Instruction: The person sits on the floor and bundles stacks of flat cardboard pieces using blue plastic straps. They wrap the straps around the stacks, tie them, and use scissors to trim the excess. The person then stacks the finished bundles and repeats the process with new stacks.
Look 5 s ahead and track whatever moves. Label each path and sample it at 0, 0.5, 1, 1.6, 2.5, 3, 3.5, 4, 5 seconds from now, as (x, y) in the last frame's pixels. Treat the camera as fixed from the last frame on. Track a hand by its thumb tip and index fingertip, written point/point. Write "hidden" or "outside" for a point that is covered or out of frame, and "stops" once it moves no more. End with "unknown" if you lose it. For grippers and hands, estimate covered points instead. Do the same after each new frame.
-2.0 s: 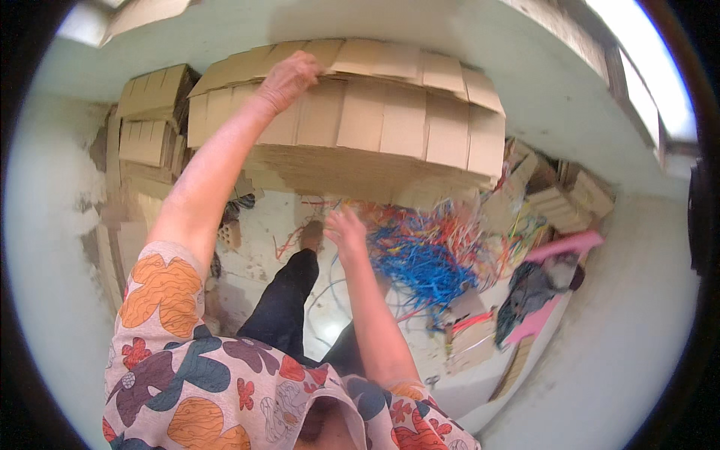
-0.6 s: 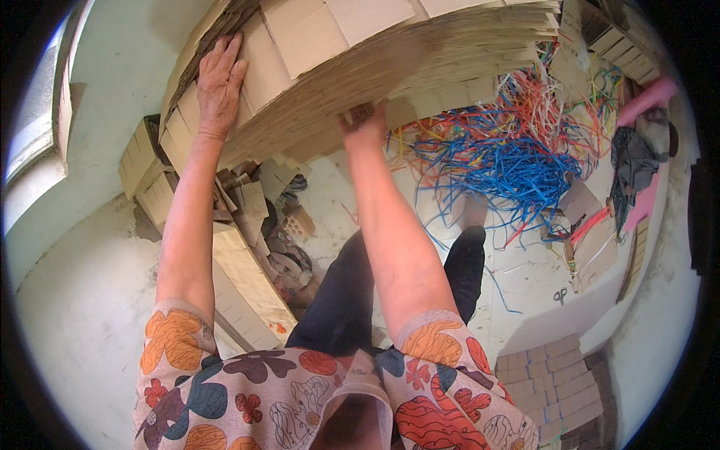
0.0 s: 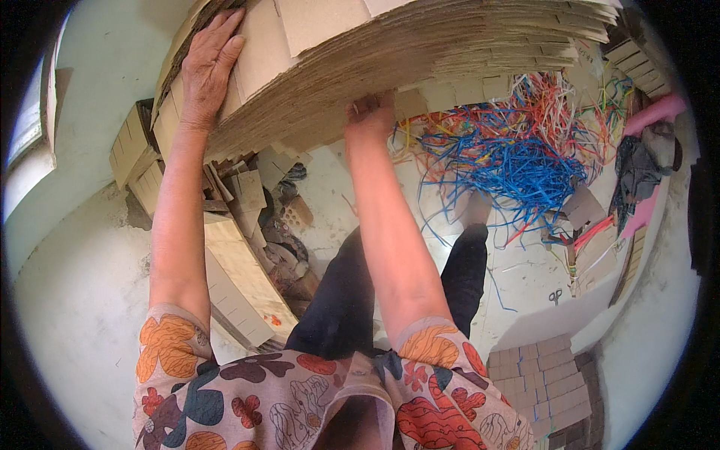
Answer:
thick stack of flat cardboard: (349, 51) (352, 51) (368, 54) (377, 60) (385, 203) (525, 370) (450, 392) (419, 327) (450, 263)
left hand: (242, 38)/(241, 12) (250, 40)/(248, 15) (264, 48)/(263, 24) (258, 41)/(257, 21) (402, 318)/(357, 251) (558, 402)/(534, 412) (475, 386)/(435, 379) (447, 349)/(448, 333) (466, 276)/(459, 280)

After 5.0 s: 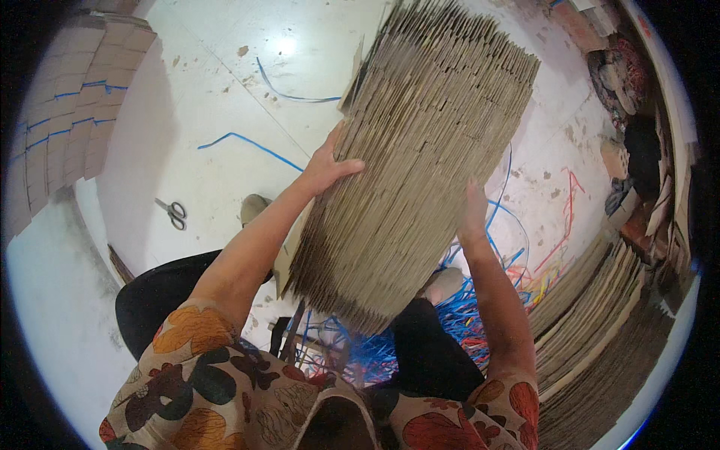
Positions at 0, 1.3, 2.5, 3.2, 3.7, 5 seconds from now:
thick stack of flat cardboard: (411, 169) (409, 168) (554, 93) (418, 63) (410, 102) (405, 158)

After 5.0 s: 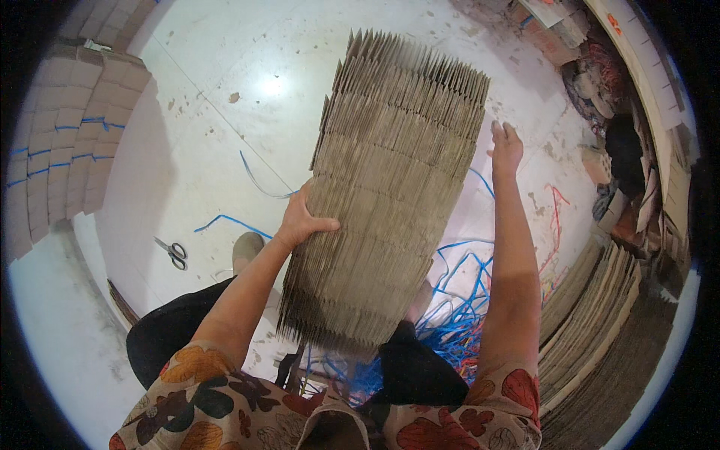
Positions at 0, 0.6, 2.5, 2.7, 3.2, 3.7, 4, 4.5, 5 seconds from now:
right hand: (492, 125)/(501, 124) (482, 101)/(485, 104) (472, 98)/(479, 88) (463, 95)/(473, 87) (452, 87)/(462, 84) (443, 82)/(456, 80) (441, 78)/(454, 77) (439, 79)/(448, 73) (424, 75)/(439, 74)

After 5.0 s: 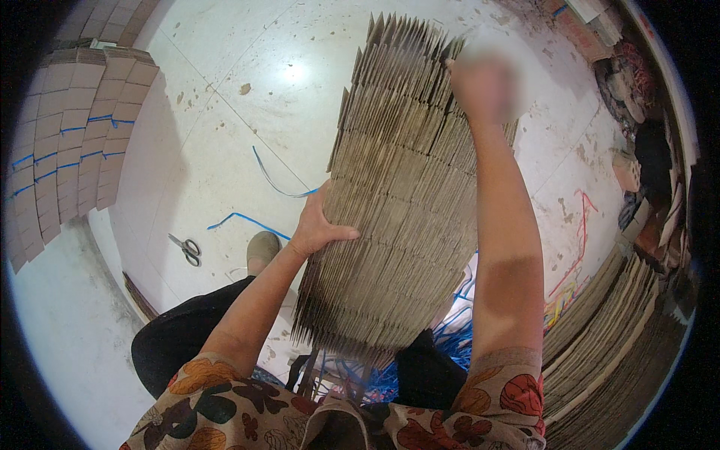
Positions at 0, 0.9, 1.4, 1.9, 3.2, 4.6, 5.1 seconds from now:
thick stack of flat cardboard: (407, 193) (406, 192) (408, 188) (407, 191) (408, 196) (383, 250) (386, 187)
thin stack of flat cardboard: hidden hidden hidden hidden (323, 139) (643, 349) (586, 396)
left hand: (359, 235)/(344, 184) (356, 232)/(342, 185) (355, 231)/(342, 184) (351, 230)/(334, 183) (323, 211)/(299, 182) (345, 247)/(334, 228) (330, 236)/(324, 222)
right hand: (453, 66)/(469, 65) (454, 64)/(439, 35) (448, 69)/(429, 48) (437, 64)/(409, 44) (293, 171)/(295, 137) (638, 363)/(645, 347) (570, 397)/(575, 382)

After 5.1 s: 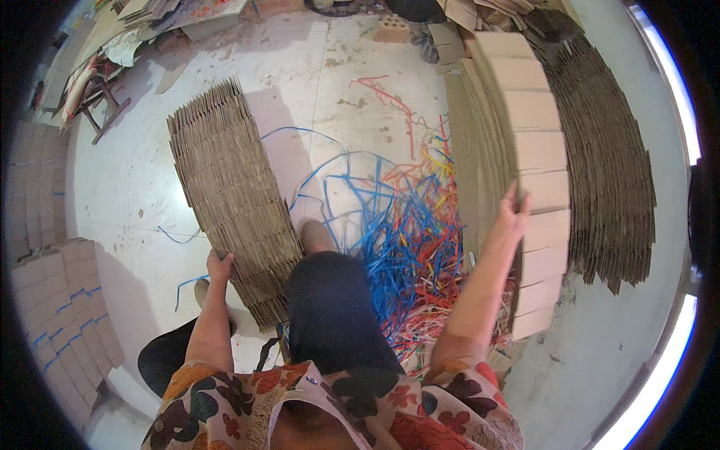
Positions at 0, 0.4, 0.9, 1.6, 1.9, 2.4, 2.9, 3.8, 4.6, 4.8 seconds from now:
thick stack of flat cardboard: (236, 202) (239, 208) (231, 200) (217, 204) (207, 209) (216, 201) (241, 191) stops
thin stack of flat cardboard: (534, 180) (487, 161) hidden hidden hidden hidden hidden hidden hidden hidden
blue plastic strap: (281, 129) (281, 129) (281, 129) (219, 210) (223, 201) (213, 158) (269, 116) (291, 137) (281, 162) (281, 161)
left hand: (228, 255)/(220, 250) (224, 259)/(221, 254) (226, 259)/(228, 254) (184, 220)/(185, 221) (185, 207)/(186, 207) (164, 167)/(166, 165) (190, 155)/(191, 154) (238, 142)/(239, 140) (262, 149)/(264, 145) (260, 149)/(261, 145)
right hand: (528, 199)/(518, 186) (425, 162)/(420, 156) (220, 250)/(209, 239) (230, 248)/(224, 240) (204, 233)/(199, 218) (209, 231)/(211, 221) (207, 233)/(212, 224) (235, 196)/(231, 180) (299, 149)/(302, 143) (309, 156)/(310, 154)

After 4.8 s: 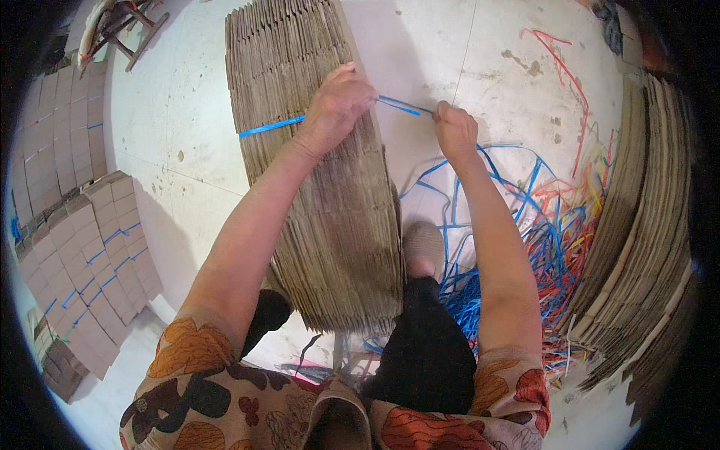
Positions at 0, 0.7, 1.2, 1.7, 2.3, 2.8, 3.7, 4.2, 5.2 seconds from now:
blue plastic strap: (388, 101) (327, 84) (335, 91) (347, 100) (335, 99) (319, 101) (347, 94) (358, 91) (362, 92)
left hand: (370, 102)/(373, 95) (360, 91)/(363, 82) (333, 80)/(335, 81) (338, 98)/(335, 101) (319, 64)/(310, 90) (306, 73)/(300, 98) (438, 68)/(410, 74) (374, 40)/(386, 13) (352, 75)/(352, 79)
right hand: (440, 117)/(442, 114) (450, 27)/(449, 19) (364, 103)/(356, 82) (386, 93)/(381, 85) (384, 58)/(386, 72) (381, 104)/(380, 100) (374, 90)/(373, 86) (379, 87)/(373, 85) (386, 72)/(379, 76)

